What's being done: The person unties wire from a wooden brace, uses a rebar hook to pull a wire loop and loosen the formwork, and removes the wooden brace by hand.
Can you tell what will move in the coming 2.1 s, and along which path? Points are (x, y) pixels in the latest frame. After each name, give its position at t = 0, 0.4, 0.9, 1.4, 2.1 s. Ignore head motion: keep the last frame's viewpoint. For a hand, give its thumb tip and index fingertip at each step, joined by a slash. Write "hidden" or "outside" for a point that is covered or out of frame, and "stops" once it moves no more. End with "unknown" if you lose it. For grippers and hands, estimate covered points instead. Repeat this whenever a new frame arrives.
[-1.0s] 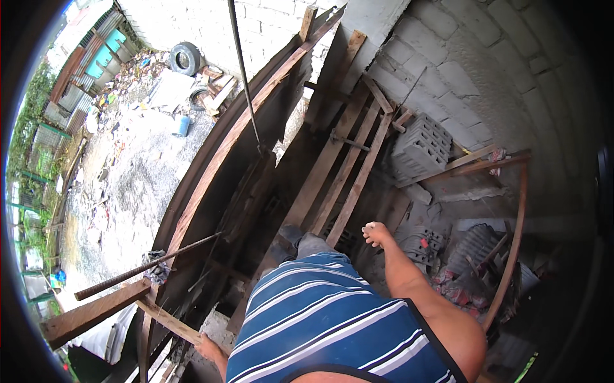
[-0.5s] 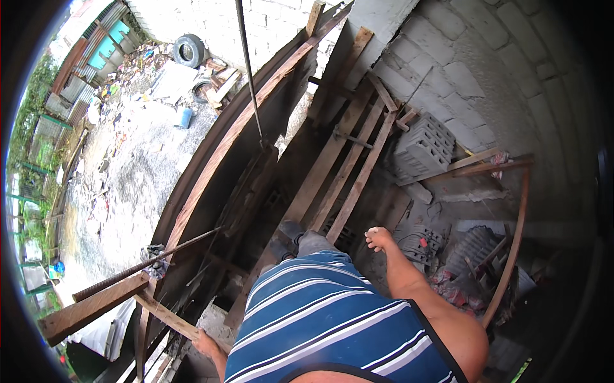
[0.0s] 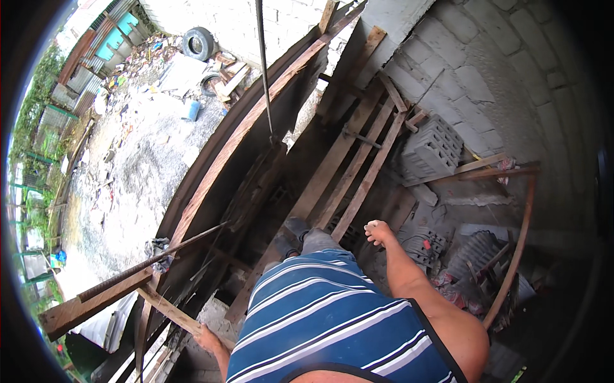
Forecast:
left hand: (203, 324)/(197, 333) (205, 323)/(199, 333) (206, 324)/(201, 329) (204, 328)/(195, 340) (233, 244)/(225, 240)
right hand: (364, 227)/(366, 226) (369, 228)/(370, 228) (366, 231)/(368, 232) (355, 195)/(356, 196) (375, 196)/(374, 197)

